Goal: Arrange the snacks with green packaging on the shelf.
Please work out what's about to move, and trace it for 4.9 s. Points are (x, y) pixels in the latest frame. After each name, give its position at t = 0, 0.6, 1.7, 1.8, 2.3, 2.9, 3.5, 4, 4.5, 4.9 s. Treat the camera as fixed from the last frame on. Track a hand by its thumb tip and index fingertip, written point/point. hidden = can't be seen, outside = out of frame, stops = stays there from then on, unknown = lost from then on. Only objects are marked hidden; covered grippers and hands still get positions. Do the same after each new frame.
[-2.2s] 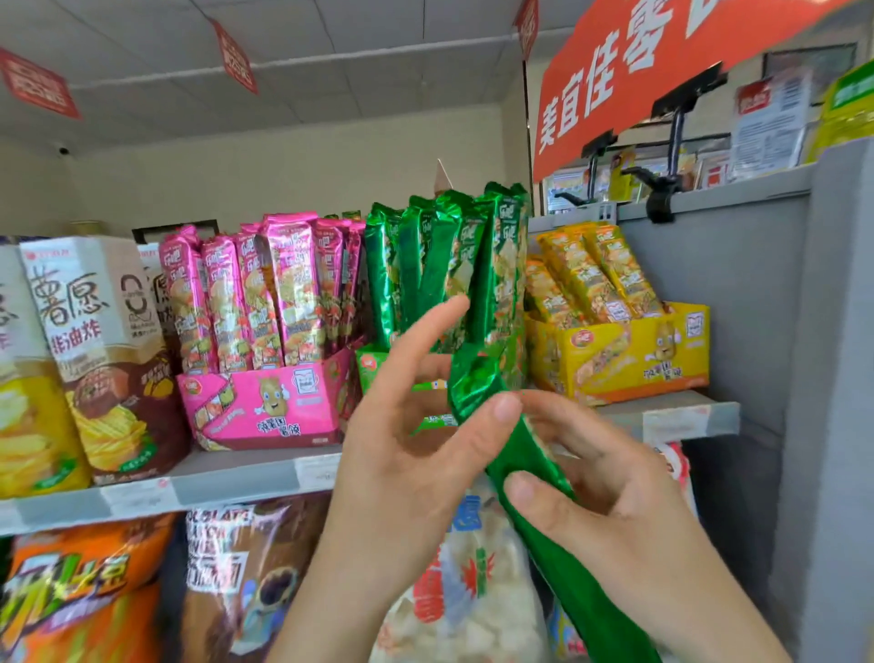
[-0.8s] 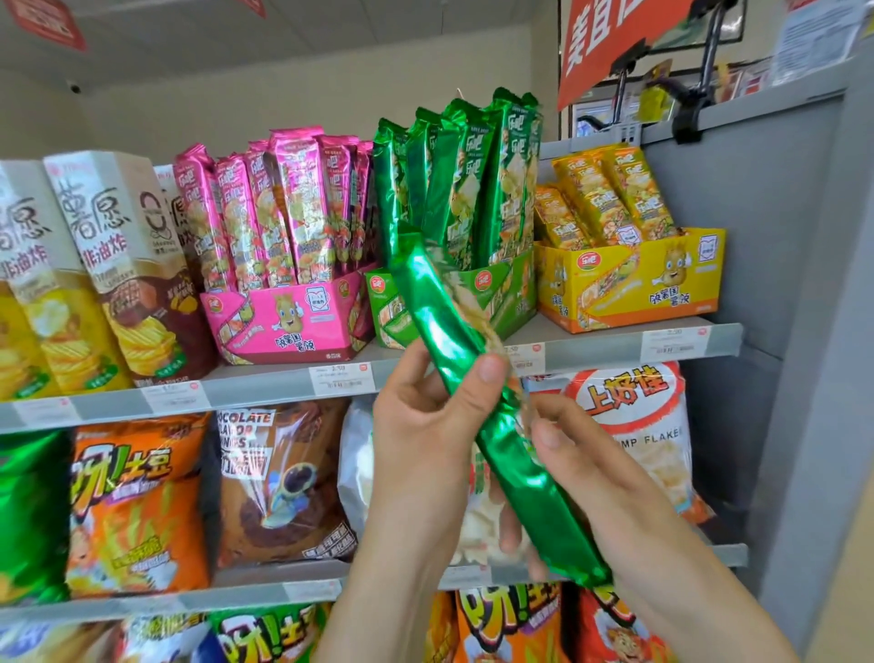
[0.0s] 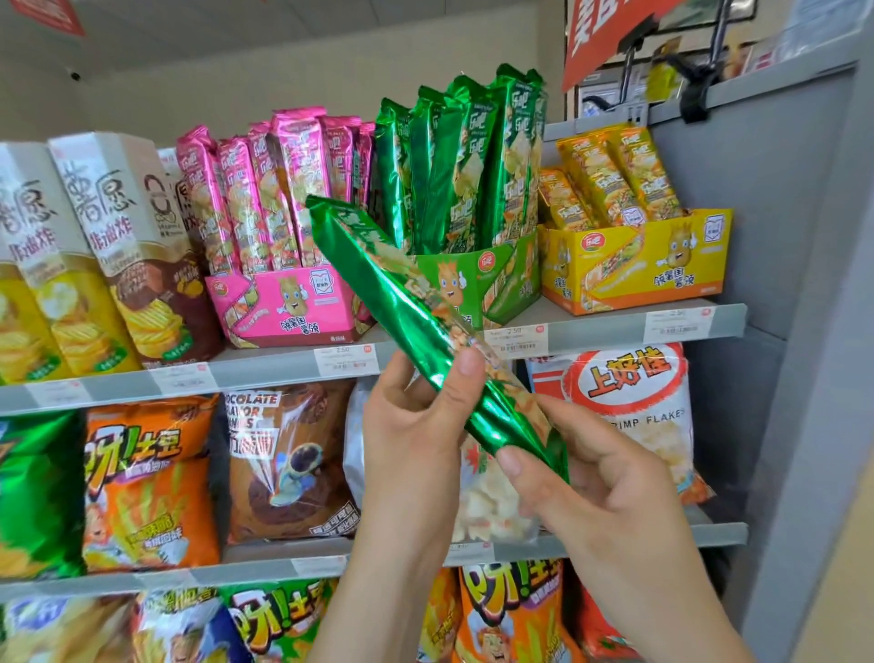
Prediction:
green foil snack pack: (437, 339) (438, 343) (462, 277) (501, 278) (593, 297) (561, 324) (530, 225) (491, 6) (456, 178) (457, 182)
green foil snack pack: (457, 172) (457, 172) (457, 172) (457, 172) (457, 172) (457, 172) (457, 172) (457, 172) (421, 182) (400, 140)
left hand: (486, 350)/(480, 350) (482, 352)/(480, 347) (552, 409)/(501, 342) (551, 423)/(521, 339) (561, 457)/(545, 405) (563, 409)/(552, 367) (543, 206)/(540, 237) (462, 132)/(461, 83) (443, 152)/(427, 87) (420, 86)/(385, 15)
right hand: (493, 466)/(496, 404) (508, 447)/(530, 400) (556, 428)/(555, 399) (537, 420)/(533, 377) (545, 406)/(533, 373) (556, 269)/(626, 157) (535, 120)/outside outside (455, 113)/(448, 81) (463, 122)/(456, 74)

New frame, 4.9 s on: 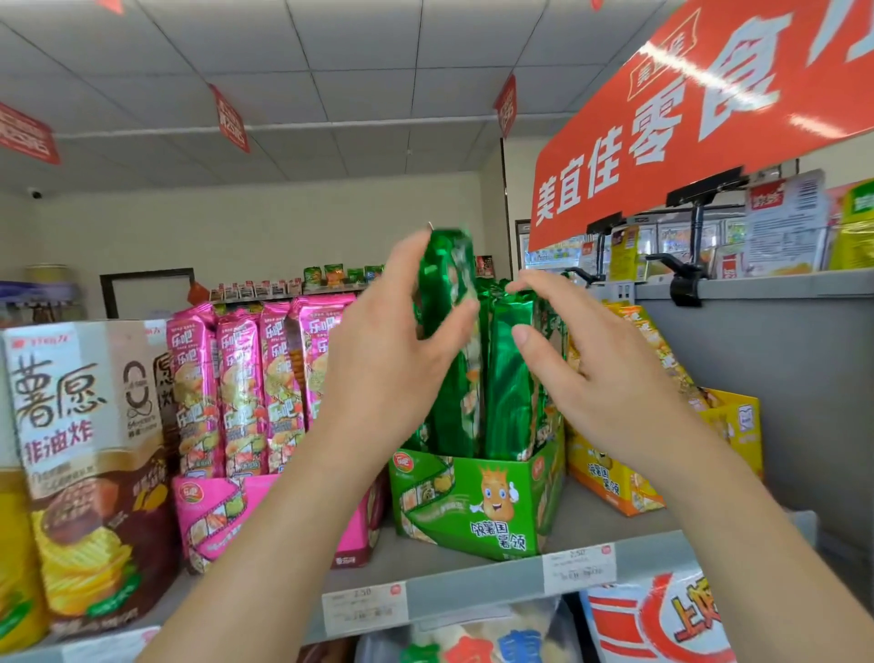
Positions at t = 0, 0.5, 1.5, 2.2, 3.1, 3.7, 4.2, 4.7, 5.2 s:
green foil snack pack: (451, 342) (390, 405) (348, 629) (213, 632) (214, 590) (217, 566) (214, 569) (254, 527) (360, 440)
left hand: (476, 294)/(442, 230) (404, 305)/(301, 250) (351, 584)/(295, 508) outside/(158, 661) (31, 593)/(155, 533) outside/(129, 611) outside/(154, 592) (141, 586)/(161, 557) (267, 472)/(217, 331)
right hand: (516, 326)/(505, 279) (544, 396)/(523, 307) outside outside outside outside outside outside outside/(360, 623)

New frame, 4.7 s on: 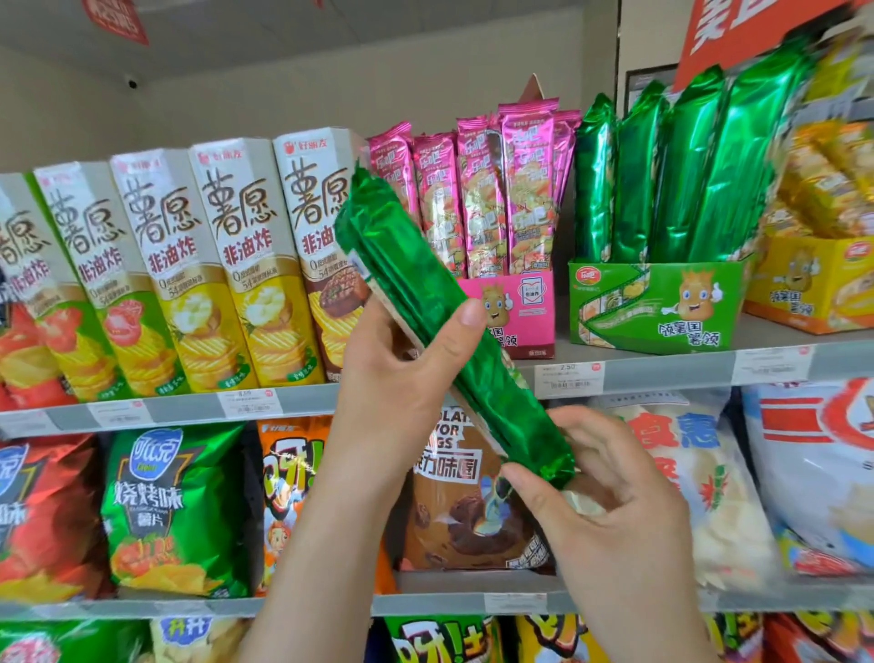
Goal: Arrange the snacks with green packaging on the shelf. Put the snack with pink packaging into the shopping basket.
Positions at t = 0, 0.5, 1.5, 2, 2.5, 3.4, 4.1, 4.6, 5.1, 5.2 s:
green foil snack pack: (451, 331) (552, 257) (671, 160) (666, 180) (751, 168) stops
green cardboard display box of snacks: (658, 305) (658, 305) (650, 310) (664, 308) (677, 306) (745, 303) (764, 300) (751, 296) stops
pink cardboard display box of snacks: (498, 314) (498, 314) (498, 314) (498, 314) (498, 314) (498, 314) (529, 310) (538, 317) (523, 318) (523, 318)
pink foil snack pack: (529, 189) (529, 189) (529, 189) (529, 189) (529, 189) (529, 189) (529, 189) (529, 189) (566, 197) (564, 196)
left hand: (484, 295)/(466, 294) (554, 227)/(498, 104) (698, 104)/(692, 41) (679, 234)/(645, 98) (659, 290)/(630, 255) (670, 276)/(641, 253) (521, 304)/(507, 278) (536, 282)/(545, 271) (533, 183)/(523, 103) (528, 190)/(519, 106)
right hand: (494, 475)/(533, 417) (572, 432)/(606, 363) (708, 286)/(722, 264) (697, 302)/(708, 265) (709, 254)/(693, 246) (803, 238)/(812, 255) (803, 257)/(790, 246) (585, 241)/(609, 161) (541, 248)/(575, 241) (542, 251)/(578, 250)

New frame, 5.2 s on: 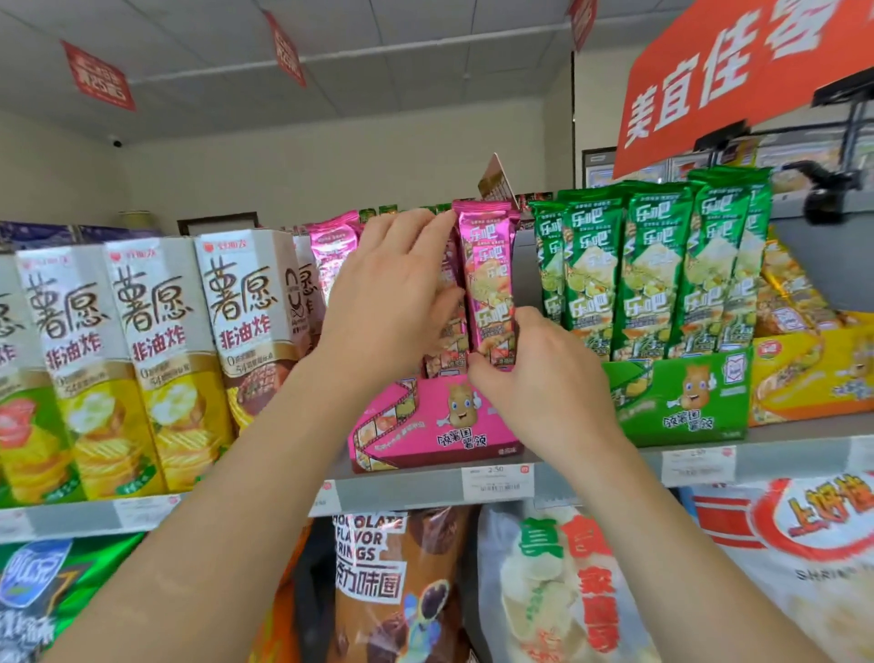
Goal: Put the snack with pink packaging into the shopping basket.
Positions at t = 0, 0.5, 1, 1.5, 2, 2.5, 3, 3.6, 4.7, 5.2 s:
pink foil snack pack: (489, 291) (506, 212) (524, 336) (505, 395) (492, 391) (499, 410) (491, 403) (469, 421) (603, 446) (730, 274)
left hand: (453, 286)/(441, 209) (449, 270)/(441, 219) (492, 224)/(477, 174) (437, 222)/(475, 213) (479, 327)/(426, 270) (517, 351)/(482, 309) (466, 303)/(423, 286) (377, 284)/(403, 288) (538, 365)/(562, 333) (516, 351)/(507, 352)
right hand: (468, 346)/(504, 344) (478, 268)/(521, 207) (527, 325)/(495, 268) (610, 478)/(511, 436) (505, 510)/(521, 463) (555, 469)/(520, 442) (554, 507)/(533, 444) (561, 605)/(551, 527) (592, 552)/(588, 482) (656, 418)/(699, 337)

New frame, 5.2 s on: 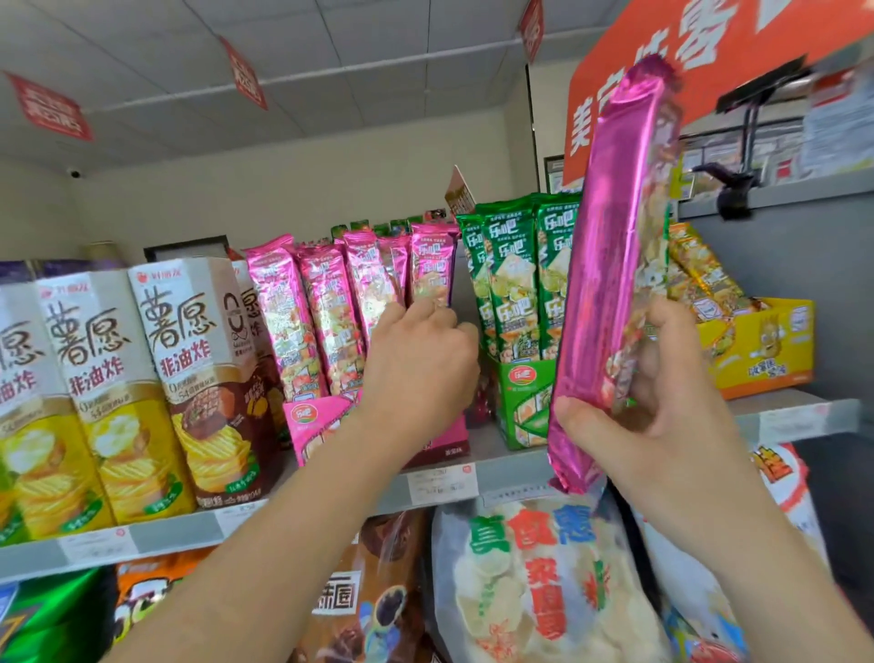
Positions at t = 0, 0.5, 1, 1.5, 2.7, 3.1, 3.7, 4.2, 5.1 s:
pink foil snack pack: (615, 273) (531, 298) (457, 199) (433, 292) (417, 302) stops
pink snack pack with visible crisps: hidden hidden hidden hidden (340, 494) (434, 520) outside outside outside
left hand: (457, 357)/(448, 359) (388, 290)/(389, 280) (370, 272)/(367, 257) (373, 265)/(372, 253) (278, 338)/(263, 372) (335, 432)/(322, 442) outside outside outside
right hand: (557, 409)/(594, 333) (504, 338)/(531, 276) (406, 236)/(493, 137) (406, 332)/(446, 299) (427, 566)/(396, 460) (523, 619)/(490, 442) outside outside outside

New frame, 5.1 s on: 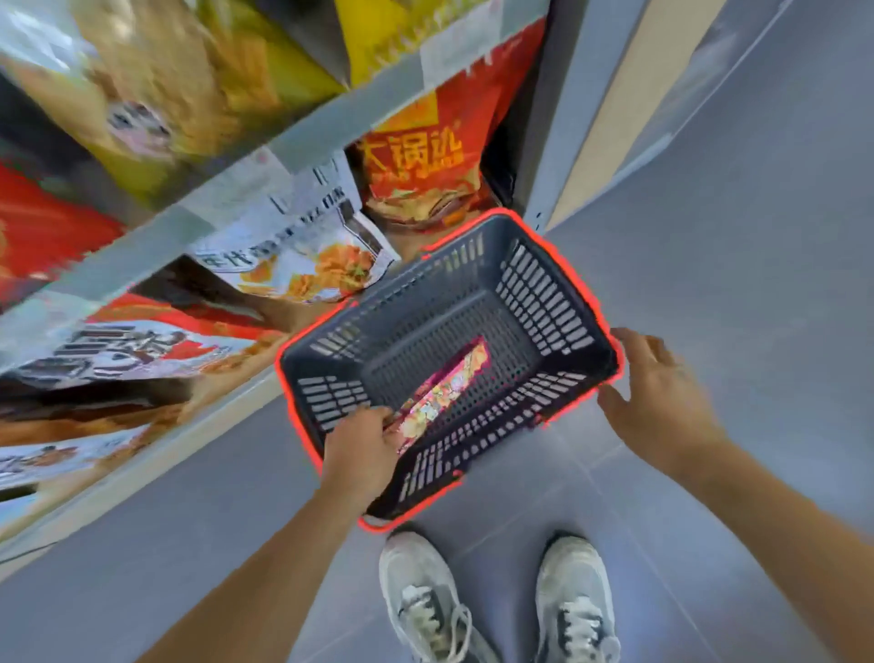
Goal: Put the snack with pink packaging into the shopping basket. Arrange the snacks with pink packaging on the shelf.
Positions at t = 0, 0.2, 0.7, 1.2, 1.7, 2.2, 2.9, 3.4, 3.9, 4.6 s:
pink snack pack with visible crisps: (437, 396) (457, 364) (441, 349) (384, 417) (384, 417) hidden hidden hidden hidden hidden
left hand: (397, 432)/(397, 438) (420, 394)/(423, 396) (389, 389)/(392, 364) unknown
right hand: (607, 395)/(611, 342) (586, 366)/(592, 320) (596, 366)/(594, 315) unknown

